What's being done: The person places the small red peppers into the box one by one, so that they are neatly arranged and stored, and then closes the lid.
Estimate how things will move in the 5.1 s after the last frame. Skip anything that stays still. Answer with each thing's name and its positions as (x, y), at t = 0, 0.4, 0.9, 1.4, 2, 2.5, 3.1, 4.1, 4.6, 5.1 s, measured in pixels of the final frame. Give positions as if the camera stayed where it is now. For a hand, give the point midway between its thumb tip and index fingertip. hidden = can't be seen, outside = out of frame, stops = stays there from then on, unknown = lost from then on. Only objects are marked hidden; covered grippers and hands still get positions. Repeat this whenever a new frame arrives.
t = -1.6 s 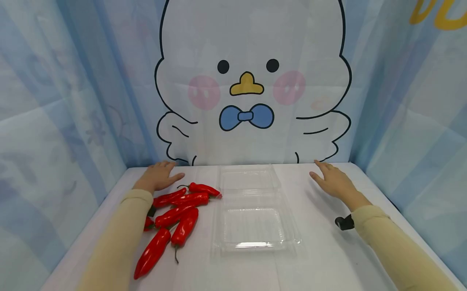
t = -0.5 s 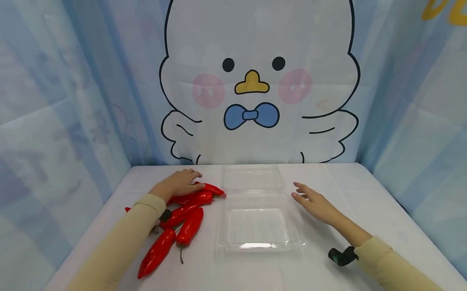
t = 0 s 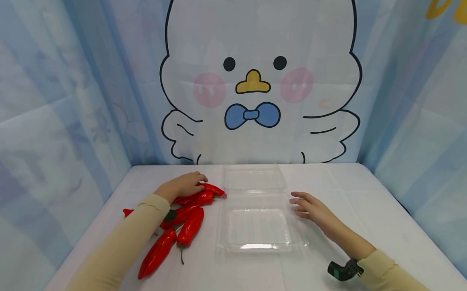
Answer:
red pepper: (212, 189) (212, 189) (210, 191) (210, 190) (205, 187) (200, 185) (198, 181) (216, 187) (231, 197) (244, 208)
left hand: (208, 186) (208, 187) (210, 190) (209, 190) (204, 188) (198, 186) (195, 182) (213, 187) (228, 196) (240, 205)

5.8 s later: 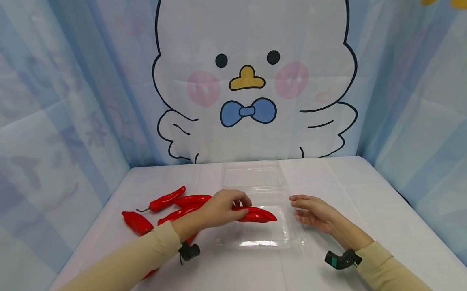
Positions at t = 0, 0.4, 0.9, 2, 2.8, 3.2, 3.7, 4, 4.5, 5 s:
red pepper: (255, 214) (261, 223) (264, 232) stops
left hand: (251, 210) (257, 217) (263, 222) (260, 221) (241, 200) (228, 195) (212, 200) (208, 207) (197, 217) (195, 220)

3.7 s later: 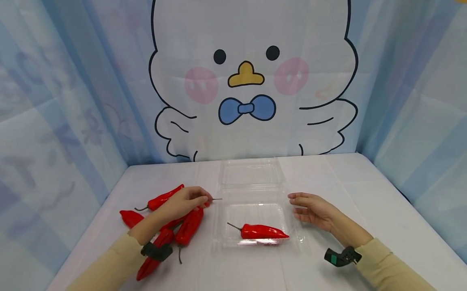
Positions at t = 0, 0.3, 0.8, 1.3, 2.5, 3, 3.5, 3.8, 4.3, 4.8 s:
red pepper: (189, 226) (189, 226) (189, 226) (189, 226) (194, 231) (192, 229) (195, 224) (196, 223) (197, 218) (202, 215)
left hand: (211, 199) (207, 206) (196, 216) (194, 219) (197, 224) (193, 221) (193, 218) (194, 216) (198, 212) (203, 210)

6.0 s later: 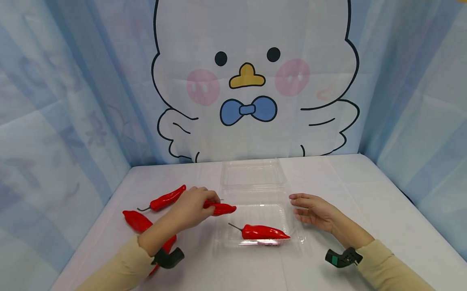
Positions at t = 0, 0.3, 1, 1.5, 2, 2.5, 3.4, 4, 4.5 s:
red pepper: (215, 209) (216, 208) (219, 209) (221, 209) (223, 210) (225, 209) (231, 210) (237, 212) (245, 213)
left hand: (219, 209) (220, 209) (223, 208) (225, 209) (227, 209) (230, 208) (237, 209) (242, 210) (249, 211)

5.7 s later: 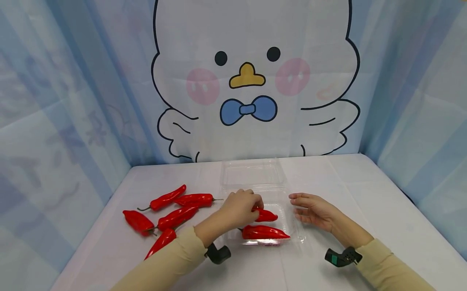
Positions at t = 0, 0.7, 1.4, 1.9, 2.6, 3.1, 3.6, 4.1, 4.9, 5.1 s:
red pepper: (257, 214) (267, 219) (268, 221) (268, 224) (267, 223) stops
left hand: (261, 212) (269, 216) (270, 221) (272, 224) (273, 221) (268, 221) (261, 220) (251, 219) (238, 216) (235, 216)

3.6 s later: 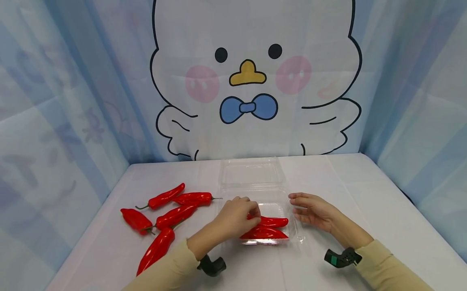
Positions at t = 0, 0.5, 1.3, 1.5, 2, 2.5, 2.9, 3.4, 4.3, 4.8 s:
left hand: (261, 220) (250, 218) (237, 216) (234, 215) (226, 213) (218, 208) (211, 213) (197, 209) (177, 213) (180, 214)

